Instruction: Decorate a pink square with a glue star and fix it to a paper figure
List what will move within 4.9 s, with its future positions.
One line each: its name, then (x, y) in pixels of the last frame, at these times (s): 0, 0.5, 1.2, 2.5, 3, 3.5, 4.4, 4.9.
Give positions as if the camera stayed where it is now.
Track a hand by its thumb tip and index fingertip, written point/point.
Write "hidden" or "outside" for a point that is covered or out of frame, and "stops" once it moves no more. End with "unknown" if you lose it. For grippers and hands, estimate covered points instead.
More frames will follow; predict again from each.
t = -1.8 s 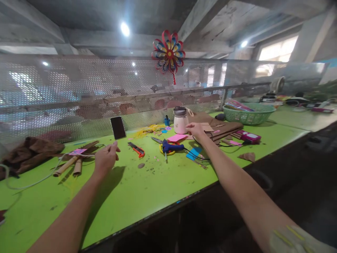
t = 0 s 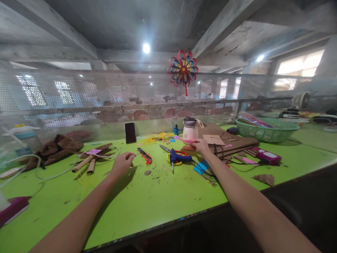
pink paper square: (187, 141) (189, 141) (172, 150) (140, 154) (131, 153) (137, 158) (151, 149) (187, 145)
left hand: (136, 155)/(136, 158) (140, 158)/(139, 163) (141, 158)/(143, 158) (136, 154)/(140, 151) (123, 154)/(126, 152) (130, 157)/(130, 156) (133, 150)/(136, 151) (133, 153)/(134, 154)
right hand: (190, 140)/(190, 139) (190, 137)/(192, 141) (179, 148)/(176, 147) (142, 169)/(137, 164) (152, 130)/(154, 128) (161, 127)/(163, 125) (159, 151)/(155, 150) (193, 144)/(192, 144)

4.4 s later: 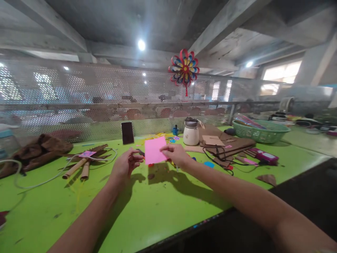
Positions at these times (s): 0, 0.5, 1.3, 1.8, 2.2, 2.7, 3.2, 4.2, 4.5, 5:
pink paper square: (155, 150) (187, 147) (185, 153) (187, 150) (179, 148) (180, 143) (186, 142) (196, 148) (192, 149) (178, 143)
left hand: (136, 151)/(139, 153) (135, 155)/(136, 156) (141, 159)/(143, 163) (148, 165)/(147, 172) (151, 169)/(147, 177) (152, 169)/(148, 178) (153, 168)/(149, 177) (155, 169)/(149, 177) (154, 170)/(150, 177) (152, 172)/(150, 179)
right hand: (163, 152)/(160, 152) (195, 144)/(194, 145) (189, 153)/(192, 154) (188, 143)/(190, 147) (190, 143)/(193, 151) (189, 146)/(189, 152) (190, 145)/(191, 149) (194, 143)/(194, 147) (192, 146)/(192, 150) (177, 138)/(179, 139)

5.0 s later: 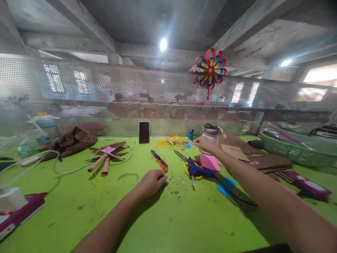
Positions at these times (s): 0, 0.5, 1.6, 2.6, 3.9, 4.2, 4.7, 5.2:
thin pink paper strip: hidden hidden (193, 144) (181, 165) (179, 170) (179, 168) (178, 170) (177, 171)
left hand: (167, 178)/(163, 185) (166, 179)/(165, 185) (167, 179)/(165, 185) (177, 170)/(178, 171) (177, 169)/(179, 173) (182, 173)/(182, 177) (179, 171)/(179, 172) (178, 171)/(178, 172)

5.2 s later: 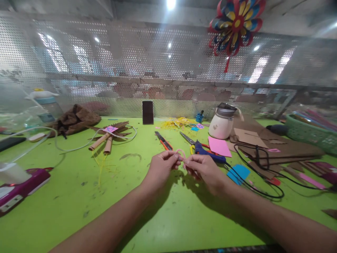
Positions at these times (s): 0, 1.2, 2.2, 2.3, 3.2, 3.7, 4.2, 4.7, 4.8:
thin pink paper strip: (181, 155) (181, 156) (183, 160) (183, 160) (183, 165) (183, 167) (183, 164) (182, 170) (182, 171)
left hand: (182, 155)/(182, 156) (182, 156)/(182, 158) (186, 156)/(186, 156) (186, 154)/(185, 158) (182, 155)/(182, 163) (182, 157)/(180, 165) (184, 163)/(184, 160) (182, 165)/(184, 163) (182, 165)/(184, 164)
right hand: (183, 161)/(189, 171) (181, 161)/(185, 171) (183, 163)/(185, 170) (181, 165)/(186, 172) (185, 162)/(184, 169) (184, 164)/(183, 170) (184, 162)/(183, 168) (181, 167)/(181, 173) (181, 169)/(181, 175)

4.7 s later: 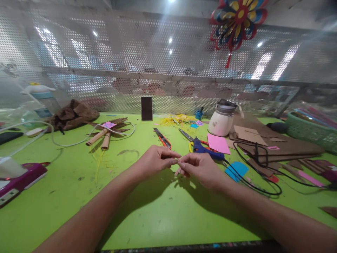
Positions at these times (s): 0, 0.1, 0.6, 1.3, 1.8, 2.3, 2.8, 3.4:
thin pink paper strip: (179, 167) (179, 168) (179, 169) (178, 163) (181, 166) (179, 165) (178, 165) (180, 158)
right hand: (178, 164)/(179, 169) (178, 165)/(178, 171) (180, 168)/(179, 175) (187, 169)/(184, 174) (180, 166)/(185, 172) (178, 161)/(183, 171) (178, 162)/(183, 175) (179, 164)/(185, 173)

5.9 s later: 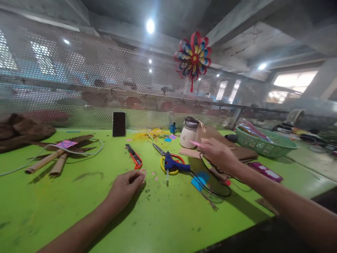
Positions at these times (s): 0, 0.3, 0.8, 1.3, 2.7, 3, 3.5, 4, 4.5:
left hand: (148, 177)/(145, 184) (147, 179)/(144, 191) (148, 181)/(146, 192) (148, 179)/(144, 187) (145, 179)/(142, 182) (145, 182)/(143, 182) (147, 186)/(145, 182) (146, 185)/(144, 186) (148, 189)/(146, 188)

